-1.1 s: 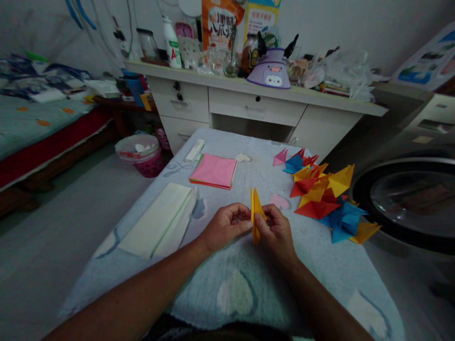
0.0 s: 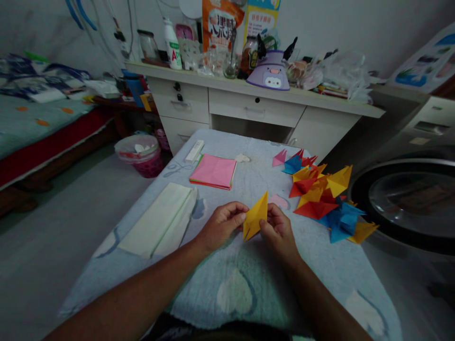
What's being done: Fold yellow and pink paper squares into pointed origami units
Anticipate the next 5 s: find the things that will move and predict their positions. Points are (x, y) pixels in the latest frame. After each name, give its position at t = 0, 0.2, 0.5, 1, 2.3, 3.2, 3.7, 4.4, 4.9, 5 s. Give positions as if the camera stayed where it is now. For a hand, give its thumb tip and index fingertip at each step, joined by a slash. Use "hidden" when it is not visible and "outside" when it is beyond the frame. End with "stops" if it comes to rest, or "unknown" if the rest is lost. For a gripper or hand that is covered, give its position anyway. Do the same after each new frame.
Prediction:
yellow folded origami paper: (256, 216) (255, 215) (255, 217) (257, 217) (258, 218) (247, 218) (249, 226) (249, 230) (249, 226) (250, 226)
left hand: (250, 216)/(249, 215) (250, 217)/(250, 212) (252, 222)/(251, 207) (253, 227)/(248, 206) (251, 226)/(251, 213) (247, 215)/(243, 205) (244, 223)/(249, 219) (247, 233)/(250, 232) (247, 229)/(249, 230) (246, 226)/(249, 225)
right hand: (258, 218)/(257, 215) (255, 218)/(256, 214) (255, 220)/(255, 216) (256, 217)/(255, 214) (253, 222)/(255, 218) (255, 215)/(260, 205) (255, 220)/(254, 218) (252, 220)/(243, 212) (253, 220)/(254, 204) (254, 221)/(255, 209)

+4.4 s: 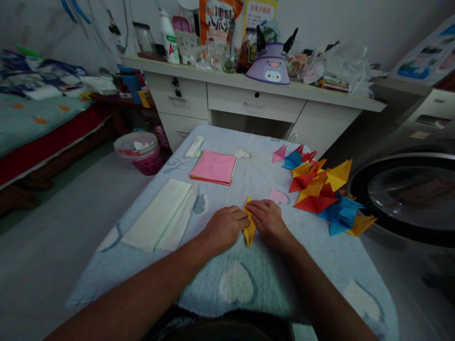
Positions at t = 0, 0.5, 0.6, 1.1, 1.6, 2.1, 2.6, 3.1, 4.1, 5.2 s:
yellow folded origami paper: (250, 224) (249, 220) (250, 220) (249, 221) (247, 208) (248, 211) (249, 215) (252, 220) stops
left hand: (247, 227)/(251, 227) (248, 223)/(250, 224) (247, 220)/(249, 219) (245, 218)/(243, 209) (245, 208)/(240, 203) (241, 213)/(242, 203) (248, 216)/(246, 217) (248, 216)/(247, 211) (249, 231)/(254, 227) (250, 231)/(252, 227)
right hand: (252, 215)/(244, 207) (253, 215)/(254, 199) (254, 216)/(255, 205) (256, 218)/(254, 210) (251, 216)/(254, 217) (257, 215)/(261, 215) (256, 211)/(262, 199) (256, 205)/(262, 205) (255, 215)/(248, 204) (254, 220)/(253, 213)

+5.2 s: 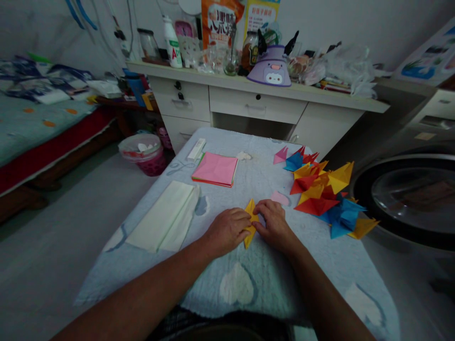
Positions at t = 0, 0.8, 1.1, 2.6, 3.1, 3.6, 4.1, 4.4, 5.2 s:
white folded tissue sheet: (166, 217) (166, 217) (166, 217) (160, 209) (160, 208) (161, 207) (161, 208) (162, 209) (171, 212)
left hand: (250, 232)/(253, 229) (256, 240)/(251, 227) (221, 202)/(224, 202) (147, 194)/(152, 187) (145, 192)/(149, 185) (145, 192)/(150, 184) unknown

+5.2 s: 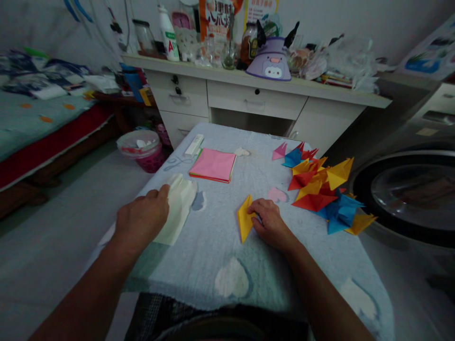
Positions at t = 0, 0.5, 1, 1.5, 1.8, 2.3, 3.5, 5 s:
white folded tissue sheet: (168, 207) (166, 208) (166, 208) (166, 208) (165, 210) (160, 205) (157, 203) (162, 210)
left hand: (164, 199)/(166, 190) (174, 204)/(172, 196) (176, 205)/(173, 195) (174, 204)/(169, 195) (172, 205)/(171, 200) (152, 190)/(154, 180) (142, 186)/(144, 177) (184, 203)/(182, 188)

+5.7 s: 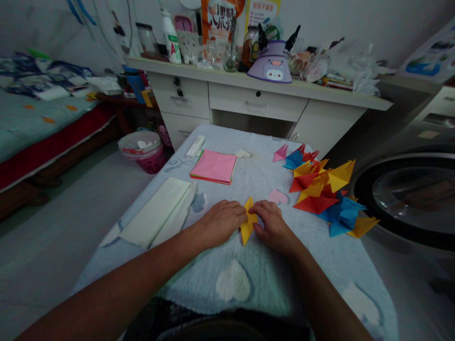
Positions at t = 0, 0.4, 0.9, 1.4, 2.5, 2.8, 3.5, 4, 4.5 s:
left hand: (241, 224)/(246, 224) (234, 224)/(248, 217) (243, 218)/(245, 218) (243, 213)/(240, 212) (247, 220)/(251, 218) (246, 220)/(251, 219) (247, 222)/(250, 221) stops
right hand: (258, 226)/(249, 215) (261, 228)/(250, 214) (259, 222)/(253, 217) (255, 214)/(255, 216) (254, 213)/(247, 202) (253, 214)/(246, 203) (253, 214)/(249, 199) (256, 212)/(258, 204) (255, 215)/(255, 212)

